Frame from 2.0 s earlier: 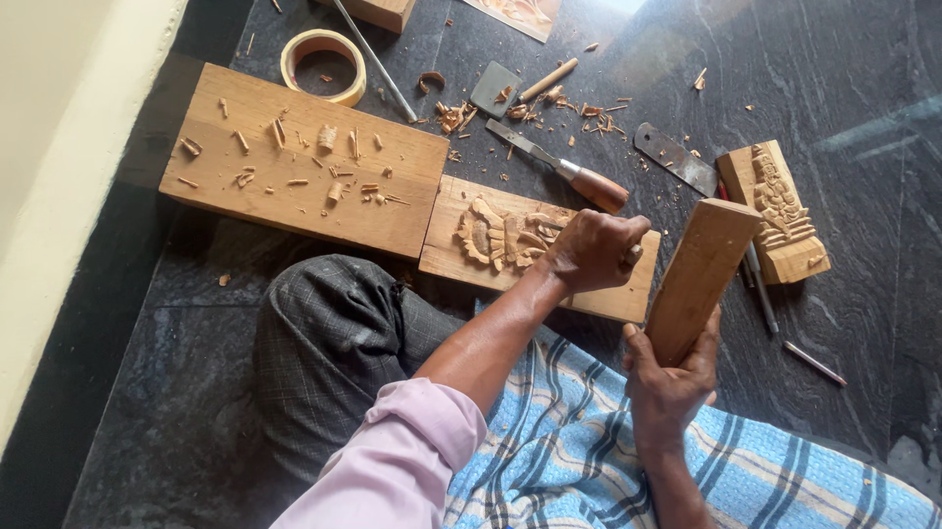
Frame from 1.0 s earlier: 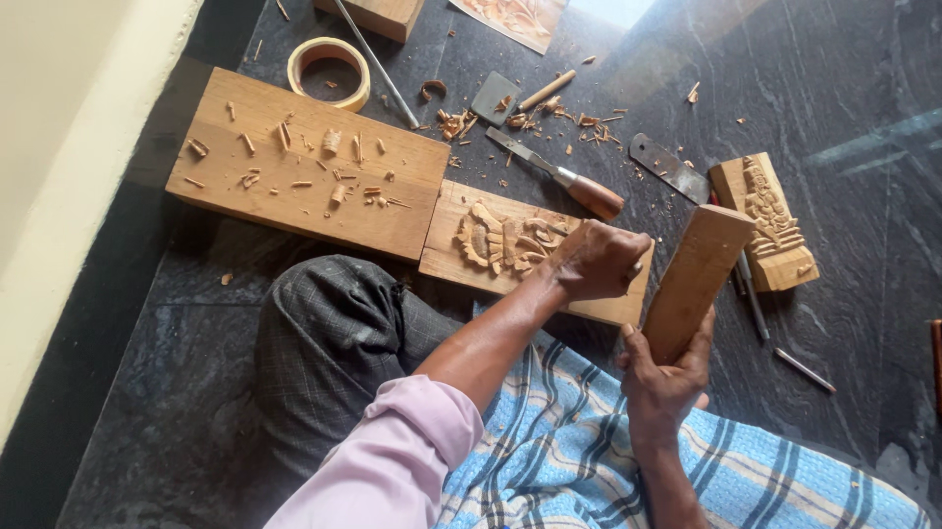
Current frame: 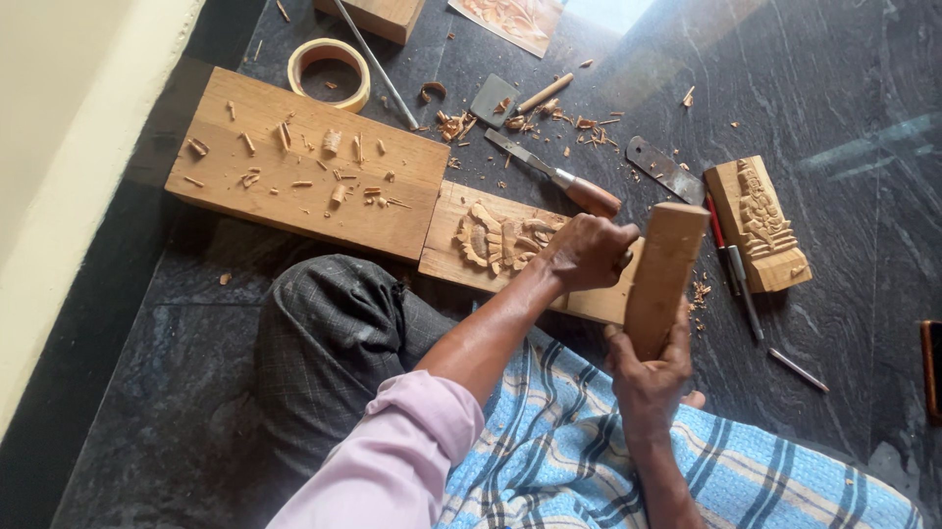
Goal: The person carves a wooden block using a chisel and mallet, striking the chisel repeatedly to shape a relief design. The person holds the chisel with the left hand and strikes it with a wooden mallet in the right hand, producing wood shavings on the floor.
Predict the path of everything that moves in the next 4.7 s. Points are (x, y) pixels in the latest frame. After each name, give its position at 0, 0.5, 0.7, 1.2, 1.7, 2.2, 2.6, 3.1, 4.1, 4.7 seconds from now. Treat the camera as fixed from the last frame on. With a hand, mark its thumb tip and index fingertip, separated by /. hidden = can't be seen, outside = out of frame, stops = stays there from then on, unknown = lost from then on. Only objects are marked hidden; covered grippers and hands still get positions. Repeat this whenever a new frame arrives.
flat wooden mallet block: (661, 284) (693, 279) (694, 282) (672, 282) (670, 282) (663, 284) (694, 281) (668, 283) (680, 270) (682, 255)
left hand: (624, 252)/(618, 247) (642, 250)/(628, 248) (643, 244)/(633, 246) (636, 252)/(628, 249) (637, 251)/(627, 248) (632, 247)/(625, 246) (639, 248)/(628, 249) (634, 249)/(624, 246) (629, 235)/(625, 230) (627, 227)/(626, 226)
right hand: (615, 329)/(685, 292) (636, 324)/(698, 286) (635, 327)/(704, 290) (624, 329)/(687, 289) (621, 329)/(689, 289) (623, 329)/(692, 287) (634, 324)/(708, 288) (619, 330)/(692, 293) (630, 316)/(699, 274) (637, 302)/(704, 259)

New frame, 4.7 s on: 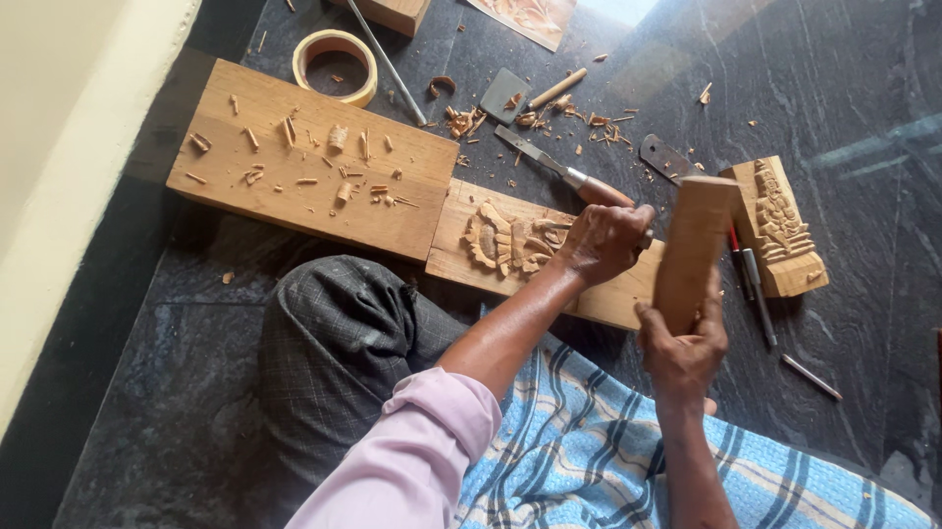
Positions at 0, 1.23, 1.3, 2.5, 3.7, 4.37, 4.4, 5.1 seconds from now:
flat wooden mallet block: (692, 259) (684, 258) (694, 256) (700, 258) (696, 272) (727, 275) (726, 274) (707, 272)
left hand: (636, 229)/(635, 227) (643, 232)/(638, 229) (642, 228)/(637, 226) (634, 225)/(635, 224) (644, 239)/(637, 240) (646, 248)/(640, 246) (646, 247)/(640, 245) (657, 244)/(646, 244)
right hand: (645, 305)/(714, 263) (645, 305)/(716, 260) (646, 304)/(717, 262) (649, 306)/(706, 263) (649, 312)/(723, 272) (666, 311)/(734, 278) (665, 311)/(734, 278) (650, 315)/(727, 278)

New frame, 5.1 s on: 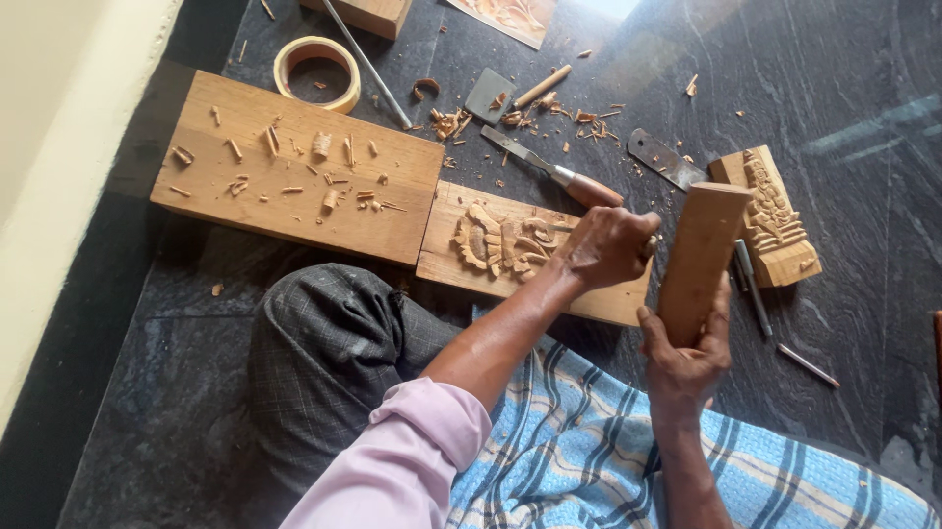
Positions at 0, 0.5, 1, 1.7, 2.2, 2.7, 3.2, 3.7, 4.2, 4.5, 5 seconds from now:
flat wooden mallet block: (699, 266) (705, 268) (671, 268) (723, 268) (689, 273) (706, 272) (698, 272) (674, 268) (668, 266) (682, 262) (707, 263)
left hand: (649, 239)/(638, 239) (639, 238)/(628, 241) (639, 237)/(630, 236) (643, 237)/(635, 239) (638, 240)/(624, 242) (643, 240)/(633, 243) (638, 236)/(625, 238) (639, 233)/(623, 234) (631, 229)/(626, 229) (627, 228)/(626, 228) (637, 233)/(633, 242)
right hand: (643, 311)/(720, 272) (649, 311)/(726, 274) (632, 312)/(704, 270) (661, 308)/(742, 274) (626, 319)/(702, 277) (647, 313)/(727, 275) (632, 316)/(711, 280) (630, 313)/(704, 275) (631, 311)/(704, 268) (629, 311)/(700, 268) (647, 301)/(713, 264)

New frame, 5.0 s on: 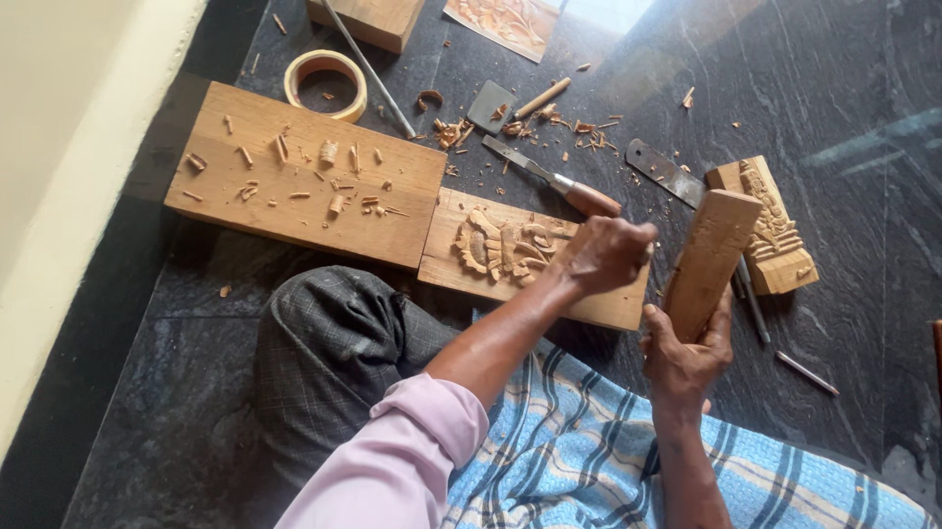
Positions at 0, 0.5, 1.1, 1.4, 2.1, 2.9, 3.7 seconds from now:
flat wooden mallet block: (708, 269) (690, 267) (667, 269) (695, 261) (621, 258) (677, 291) (679, 298)
thin steel carving chisel: (627, 253) (620, 243) (617, 244) (569, 177) (461, 221) (445, 222) (477, 190)
left hand: (640, 240)/(636, 250) (636, 233)/(625, 237) (627, 234)/(626, 238) (609, 176)/(599, 169) (515, 220)/(506, 228) (503, 192)/(495, 204) (523, 196)/(522, 198)
right hand: (649, 306)/(715, 270) (638, 313)/(716, 273) (628, 314)/(696, 271) (647, 305)/(678, 301) (604, 302)/(632, 291) (654, 319)/(659, 317) (680, 301)/(717, 284)

